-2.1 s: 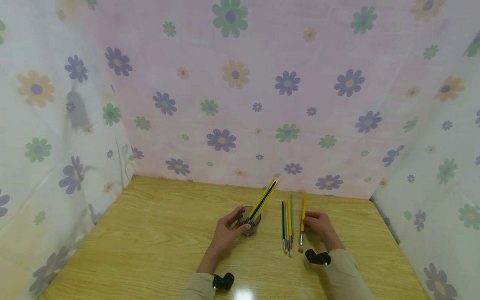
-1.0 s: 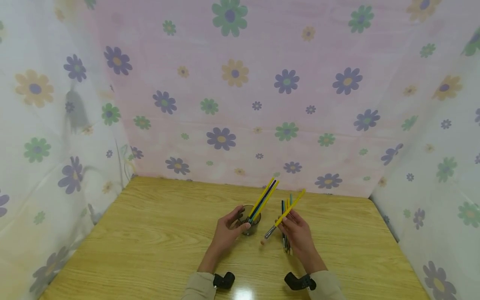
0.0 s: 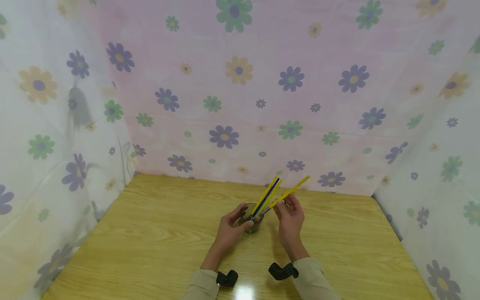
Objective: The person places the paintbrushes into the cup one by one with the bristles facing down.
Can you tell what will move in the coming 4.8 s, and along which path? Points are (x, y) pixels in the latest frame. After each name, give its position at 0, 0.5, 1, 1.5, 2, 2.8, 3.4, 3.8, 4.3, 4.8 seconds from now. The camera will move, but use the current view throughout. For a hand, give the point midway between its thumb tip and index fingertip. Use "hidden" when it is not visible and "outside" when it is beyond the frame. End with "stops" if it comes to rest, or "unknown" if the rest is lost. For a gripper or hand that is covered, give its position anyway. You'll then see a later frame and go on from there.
large yellow paintbrush with brown bristles: (281, 198) (274, 197) (271, 197) stops
right hand: (277, 198) (269, 198) (266, 199) (268, 200) (286, 204) (294, 211) (293, 215) (294, 216) (295, 213) (294, 210)

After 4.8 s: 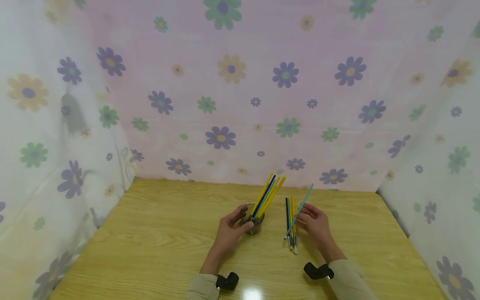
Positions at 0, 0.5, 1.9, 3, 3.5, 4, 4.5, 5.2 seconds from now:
light teal paintbrush: (299, 212) (291, 210) (272, 198) (265, 206) stops
right hand: (296, 209) (287, 208) (266, 198) (294, 205) (296, 216) stops

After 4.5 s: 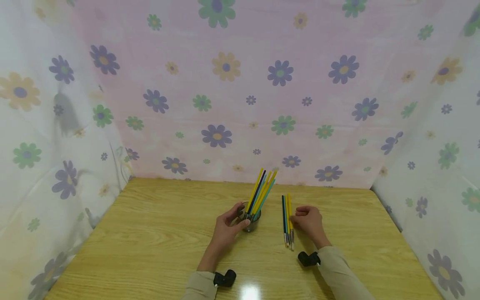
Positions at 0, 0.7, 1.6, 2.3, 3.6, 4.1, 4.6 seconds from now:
yellow paintbrush with pale bristles: (290, 222) (294, 223) (296, 220) (293, 208) (267, 192) (262, 198) (263, 199)
right hand: (288, 214) (289, 215) (292, 210) (292, 201) (263, 190) (258, 198) (267, 200)

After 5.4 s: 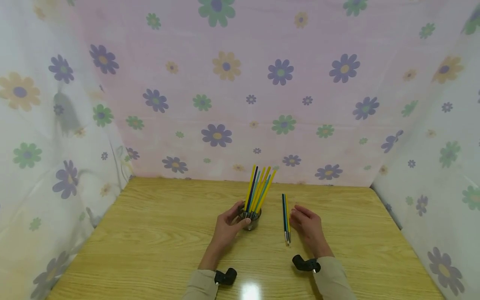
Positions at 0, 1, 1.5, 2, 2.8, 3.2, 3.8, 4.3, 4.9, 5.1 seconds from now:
thin yellow paintbrush: (288, 219) (291, 220) (293, 219) (296, 218) (298, 209) (296, 202) (280, 192) (265, 194) (261, 196) (261, 196)
right hand: (290, 208) (287, 216) (288, 218) (291, 214) (294, 205) (290, 201) (275, 192) (261, 194) stops

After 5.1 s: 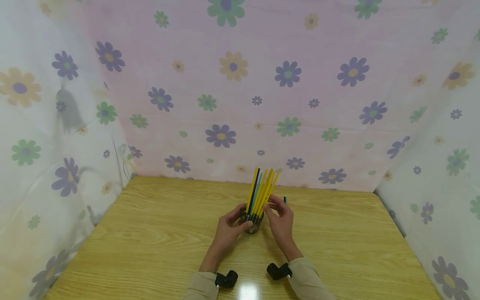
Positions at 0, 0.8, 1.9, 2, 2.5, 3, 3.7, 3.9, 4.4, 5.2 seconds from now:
teal green paintbrush: (286, 201) (286, 201) (287, 223) (289, 223) (289, 223) (291, 221) (296, 224) (297, 225) (294, 215) (283, 193)
right hand: (261, 200) (274, 208) (285, 217) (286, 218) (285, 219) (287, 217) (291, 218) (292, 218) (291, 210) (277, 193)

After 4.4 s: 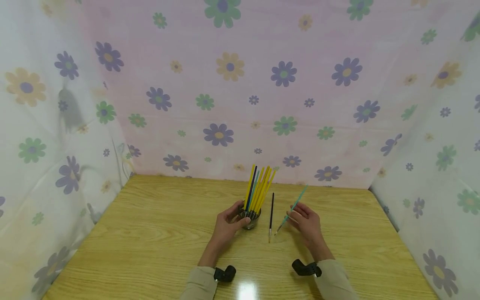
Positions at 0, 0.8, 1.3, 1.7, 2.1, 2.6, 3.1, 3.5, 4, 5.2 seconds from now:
teal green paintbrush: (290, 212) (279, 190) (264, 192) (260, 197) stops
black paintbrush: (271, 217) (271, 217) (271, 217) (271, 217) (271, 217) (271, 217) (271, 217) (269, 218) (268, 215) (274, 196)
right hand: (288, 207) (273, 190) (260, 193) (256, 195) (256, 198) (269, 197) (275, 205) (271, 207) (266, 209) (277, 189)

